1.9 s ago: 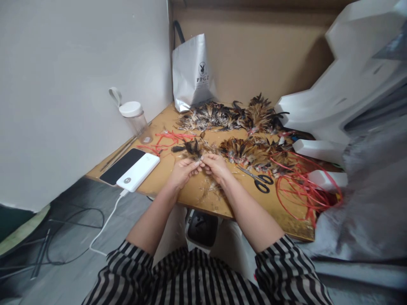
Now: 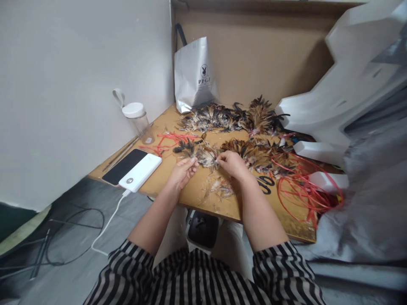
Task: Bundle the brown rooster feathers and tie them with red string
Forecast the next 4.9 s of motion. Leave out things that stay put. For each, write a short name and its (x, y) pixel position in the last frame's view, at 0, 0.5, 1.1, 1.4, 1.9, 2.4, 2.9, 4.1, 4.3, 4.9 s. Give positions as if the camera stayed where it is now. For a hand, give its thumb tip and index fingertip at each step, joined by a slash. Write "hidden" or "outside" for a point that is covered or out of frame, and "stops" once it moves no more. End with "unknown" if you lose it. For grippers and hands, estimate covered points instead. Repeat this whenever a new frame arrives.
small bunch of brown rooster feathers: (187, 150) (191, 152) (191, 150) (196, 152) (190, 151) (194, 151) (196, 151) (189, 150) (178, 149) (174, 149)
left hand: (196, 160)/(196, 160) (196, 161)/(197, 160) (197, 161)/(198, 162) (200, 163)/(200, 165) (197, 161)/(198, 161) (199, 163)/(200, 165) (201, 164)/(201, 166) (196, 160)/(197, 161) (188, 156)/(189, 156) (185, 155)/(185, 155)
right hand: (220, 161)/(217, 163) (208, 157)/(205, 158) (205, 161)/(201, 163) (203, 161)/(205, 167) (200, 160)/(201, 161) (199, 163)/(202, 163) (201, 160)/(204, 162) (207, 154)/(208, 158) (210, 154)/(209, 156) (197, 158)/(193, 155)

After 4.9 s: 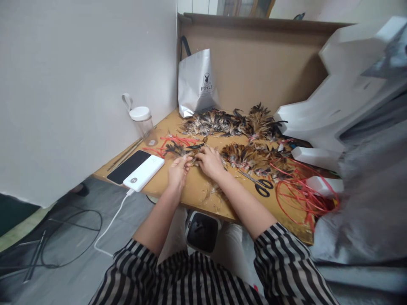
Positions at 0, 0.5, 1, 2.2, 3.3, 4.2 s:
small bunch of brown rooster feathers: (177, 151) (181, 150) (180, 150) (189, 151) (178, 150) (181, 151)
right hand: (199, 160)/(196, 157) (198, 158)/(196, 159) (197, 158)/(194, 158) (198, 155)/(198, 157) (199, 158)/(198, 160) (200, 164)/(201, 164)

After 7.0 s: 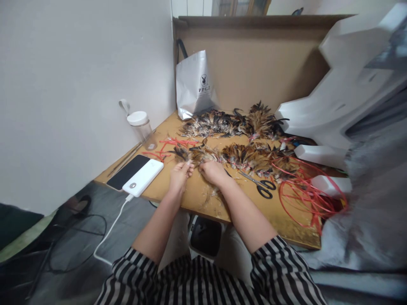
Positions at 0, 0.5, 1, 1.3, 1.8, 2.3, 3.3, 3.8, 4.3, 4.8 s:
small bunch of brown rooster feathers: (182, 155) (183, 155) (182, 155) (185, 155) (187, 155) (187, 155) (184, 155) (188, 156) (192, 155) (187, 155)
right hand: (201, 169)/(201, 171) (200, 175)/(199, 174) (201, 163)/(202, 166) (203, 159)/(206, 161) (198, 162)/(200, 164) (196, 163)/(200, 164) (196, 164)/(199, 166) (196, 164)/(198, 164) (198, 163)/(199, 161) (197, 165)/(198, 166)

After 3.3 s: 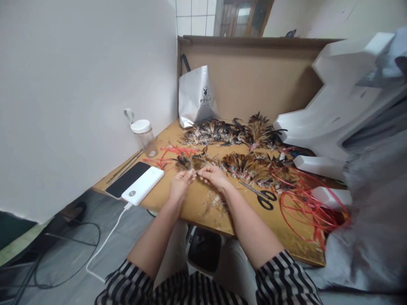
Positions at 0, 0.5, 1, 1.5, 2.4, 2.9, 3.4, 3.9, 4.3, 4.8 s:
small bunch of brown rooster feathers: (186, 164) (189, 165) (193, 164) (188, 164) (192, 165) (196, 165) (198, 165) (186, 164) (186, 164) (190, 163)
left hand: (194, 171)/(194, 171) (197, 173)/(196, 174) (198, 174)/(198, 174) (197, 172)/(196, 173) (198, 174)/(198, 175) (201, 176)/(202, 178) (202, 177)/(202, 180) (195, 171)/(195, 171) (194, 172)/(195, 171) (198, 173)/(199, 173)
right hand: (197, 173)/(200, 175) (197, 173)/(198, 173) (199, 172)/(200, 170) (198, 174)/(199, 174) (200, 172)/(200, 174) (203, 173)/(202, 174) (202, 173)/(202, 174) (215, 161)/(215, 162) (216, 167)/(218, 172) (213, 163)/(214, 167)

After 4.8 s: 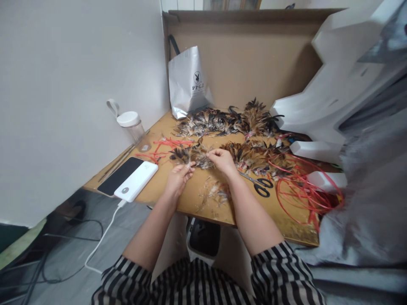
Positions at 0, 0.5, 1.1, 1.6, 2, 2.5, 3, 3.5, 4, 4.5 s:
small bunch of brown rooster feathers: (183, 156) (192, 157) (185, 157) (189, 156) (192, 157) (186, 156) (186, 156) (182, 156) (182, 157) (186, 157)
right hand: (207, 154)/(208, 158) (203, 154)/(206, 158) (196, 163)/(198, 164) (195, 161)/(198, 163) (199, 159)/(200, 162) (221, 160)/(220, 163) (217, 157)/(217, 159) (215, 162)/(216, 166) (216, 162)/(216, 164) (206, 157)/(205, 158)

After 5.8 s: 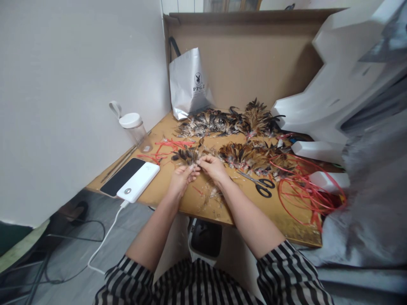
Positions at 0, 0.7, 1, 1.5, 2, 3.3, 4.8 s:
small bunch of brown rooster feathers: (188, 158) (177, 156) (183, 156) (176, 156) (179, 155) (184, 157) (195, 157)
left hand: (195, 167)/(196, 167) (187, 163)/(188, 163) (191, 165)/(192, 165) (185, 163)/(186, 162) (187, 163)/(188, 162) (192, 166)/(194, 165) (199, 169)/(200, 175)
right hand: (196, 161)/(199, 163) (204, 160)/(202, 158) (197, 164)/(194, 155) (200, 163)/(198, 165) (202, 169)/(202, 172) (199, 161)/(200, 163) (195, 166)/(201, 173)

